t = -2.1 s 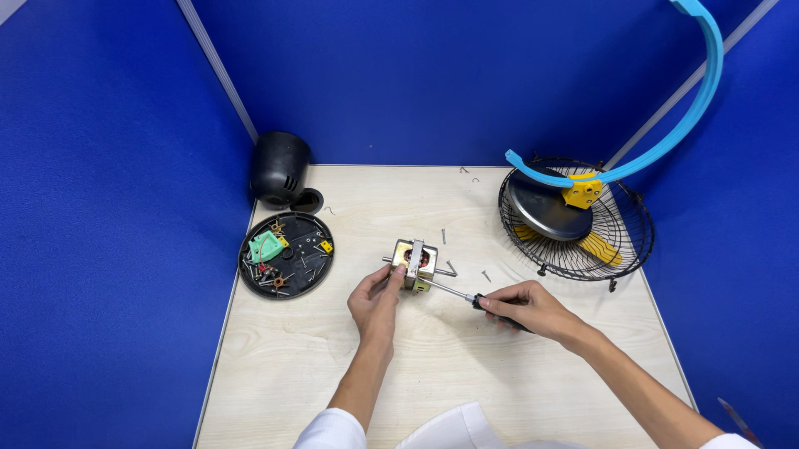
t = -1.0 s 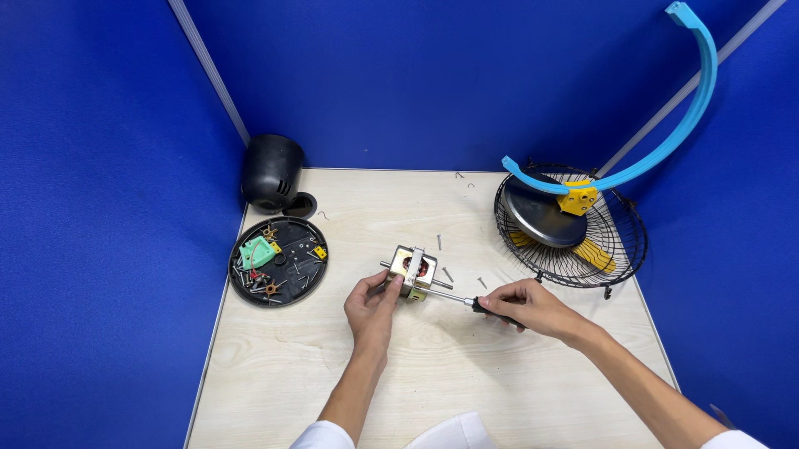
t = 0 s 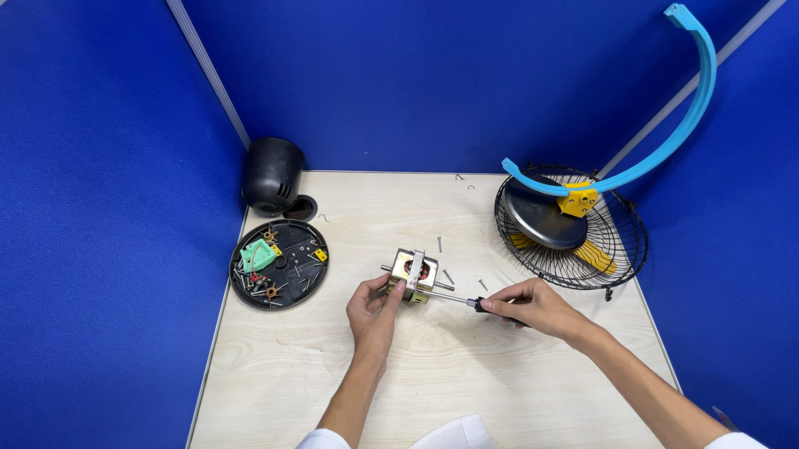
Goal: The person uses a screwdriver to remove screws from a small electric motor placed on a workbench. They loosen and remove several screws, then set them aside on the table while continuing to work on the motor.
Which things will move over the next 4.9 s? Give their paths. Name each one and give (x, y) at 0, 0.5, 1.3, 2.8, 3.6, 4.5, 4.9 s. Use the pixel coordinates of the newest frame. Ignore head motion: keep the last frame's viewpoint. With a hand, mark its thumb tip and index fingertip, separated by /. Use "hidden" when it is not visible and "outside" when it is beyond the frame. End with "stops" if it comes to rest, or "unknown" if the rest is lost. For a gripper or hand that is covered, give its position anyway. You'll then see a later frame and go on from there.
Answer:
right hand: (483, 308)/(486, 314) (482, 320)/(488, 308) (482, 308)/(487, 312) (478, 312)/(485, 328) (473, 315)/(475, 324) (473, 326)/(480, 326) (476, 314)/(478, 329)

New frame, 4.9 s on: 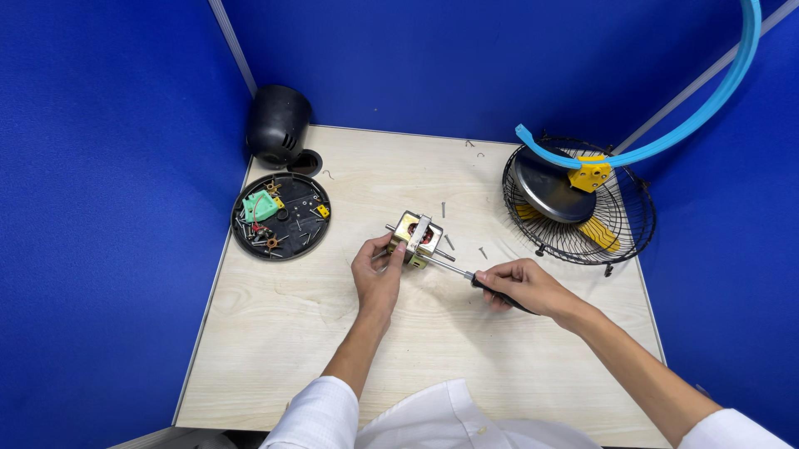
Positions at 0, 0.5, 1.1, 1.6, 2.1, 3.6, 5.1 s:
black-handled screwdriver: (476, 278) (481, 246) (455, 241) (454, 247) (457, 256) (478, 221) (453, 223)
left hand: (403, 246)/(397, 237) (421, 255)/(390, 242) (413, 254)/(391, 243) (410, 250)/(397, 239) (415, 259)/(381, 228) (393, 238)/(393, 246) (386, 269)/(382, 266)
right hand: (477, 276)/(477, 292) (463, 276)/(478, 272) (441, 257)/(444, 261) (440, 261)/(445, 270) (444, 264)/(443, 275) (461, 244)/(467, 236) (443, 238)/(454, 240)

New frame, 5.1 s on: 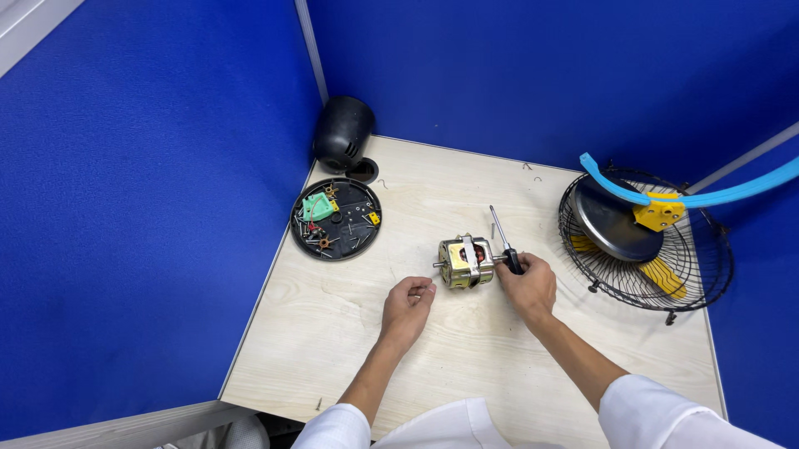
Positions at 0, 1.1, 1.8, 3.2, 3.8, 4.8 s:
small metal electric motor: (466, 262) (466, 281) stops
black-handled screwdriver: (508, 251) (529, 248) (539, 252) (498, 235) stops
left hand: (435, 286)/(430, 282) (441, 294)/(438, 288) (425, 270)/(426, 269) (486, 253)/(478, 261) (475, 237)/(465, 254) (477, 238)/(480, 258)
right hand: (496, 265)/(507, 268) (517, 265)/(528, 265) (525, 264)/(521, 267) (480, 266)/(488, 243) (483, 262)/(486, 245) (481, 246)/(479, 257)

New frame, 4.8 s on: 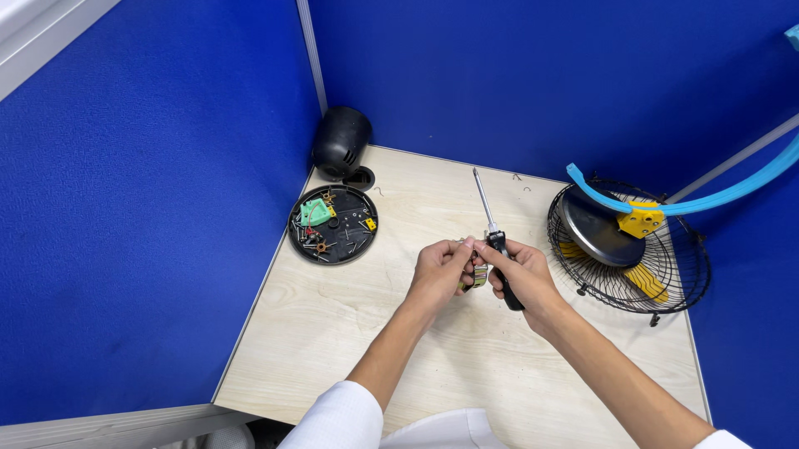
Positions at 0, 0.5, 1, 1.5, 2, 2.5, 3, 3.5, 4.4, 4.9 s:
small metal electric motor: (474, 273) (474, 273) (474, 273) (474, 273) (474, 273) (458, 262) (458, 259) (458, 261) (459, 262) (461, 247)
black-handled screwdriver: (494, 234) (508, 233) (511, 240) (510, 246) (519, 241) (514, 256) (499, 253) (504, 260) (515, 251) (495, 234)
long silver screw: hidden hidden (491, 248) (489, 257) (496, 256) (490, 263) (478, 265) (480, 271) (488, 269) hidden
left hand: (472, 239)/(475, 259) (505, 256)/(497, 243) (507, 259)/(499, 244) (505, 266)/(488, 260) (490, 262)/(489, 264) (471, 287)/(430, 252) (467, 276)/(448, 270) (432, 263)/(431, 262) (429, 251)/(426, 280) (431, 245)/(431, 280)
right hand: (477, 246)/(475, 257) (500, 243)/(502, 250) (506, 244)/(506, 256) (504, 251)/(513, 266) (503, 246)/(506, 265) (499, 261)/(495, 276) (485, 255)/(483, 273) (489, 263)/(478, 284) (496, 255)/(494, 269) (477, 243)/(478, 259)

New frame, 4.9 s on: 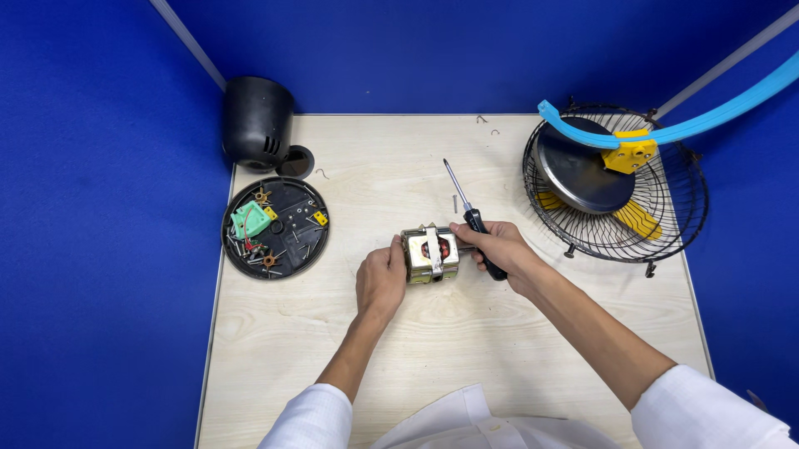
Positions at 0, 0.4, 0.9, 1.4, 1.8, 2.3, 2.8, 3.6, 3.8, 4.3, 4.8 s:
black-handled screwdriver: (471, 215) (475, 231) (483, 243) (486, 243) (488, 243) (482, 245) (478, 247) (483, 243) (490, 239) (493, 242) (509, 234)
left hand: (397, 237)/(405, 274) (404, 243)/(408, 271) (377, 264)/(357, 250) (353, 279)/(318, 246) (331, 279)/(305, 255) (367, 301)/(298, 254) (383, 319)/(302, 250) (383, 319)/(301, 251) (381, 312)/(304, 253) (461, 275)/(409, 259) (454, 278)/(415, 252)
right hand: (451, 229)/(454, 246) (463, 250)/(461, 258) (463, 259)/(468, 275) (462, 262)/(472, 272) (464, 264)/(474, 272) (461, 263)/(472, 274) (458, 262)/(470, 278) (464, 264)/(468, 272) (470, 262)/(471, 262) (478, 263)/(473, 259) (485, 248)/(481, 245)

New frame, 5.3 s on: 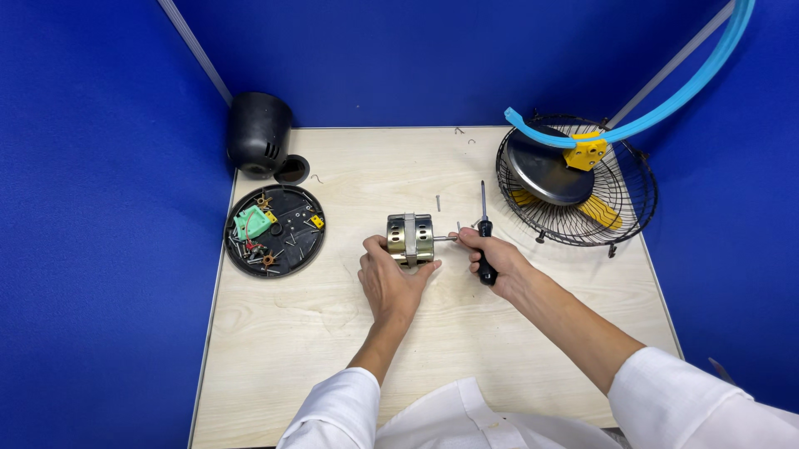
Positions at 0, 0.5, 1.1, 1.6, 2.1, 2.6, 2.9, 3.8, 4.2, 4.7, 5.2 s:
small metal electric motor: (411, 238) (412, 246) (423, 239) (425, 232) (428, 252) (418, 253) (413, 268) stops
black-handled screwdriver: (484, 227) (482, 227) (497, 237) (508, 261) (496, 257) (488, 252) (481, 255) (441, 215) (437, 216) (428, 224) (440, 219)
long silver screw: hidden hidden hidden (486, 279) (477, 281) (475, 274) (471, 274) (416, 246) hidden hidden hidden
left hand: (441, 267)/(389, 243) (428, 252)/(387, 235) (451, 257)/(401, 214) (453, 249)/(451, 232) (446, 272)/(412, 223) (442, 252)/(391, 233) (379, 252)/(357, 245) (409, 226)/(416, 241) (406, 233)/(417, 249) (407, 239)/(412, 252) (409, 246)/(417, 247)
right hand: (465, 233)/(459, 231) (458, 244)/(462, 248) (476, 257)/(484, 258) (488, 283)/(496, 281) (479, 286)/(486, 278) (478, 281)/(481, 272) (475, 282)/(478, 274) (422, 252)/(429, 245) (414, 251)/(422, 245) (409, 255)/(412, 250) (426, 242)/(423, 244)

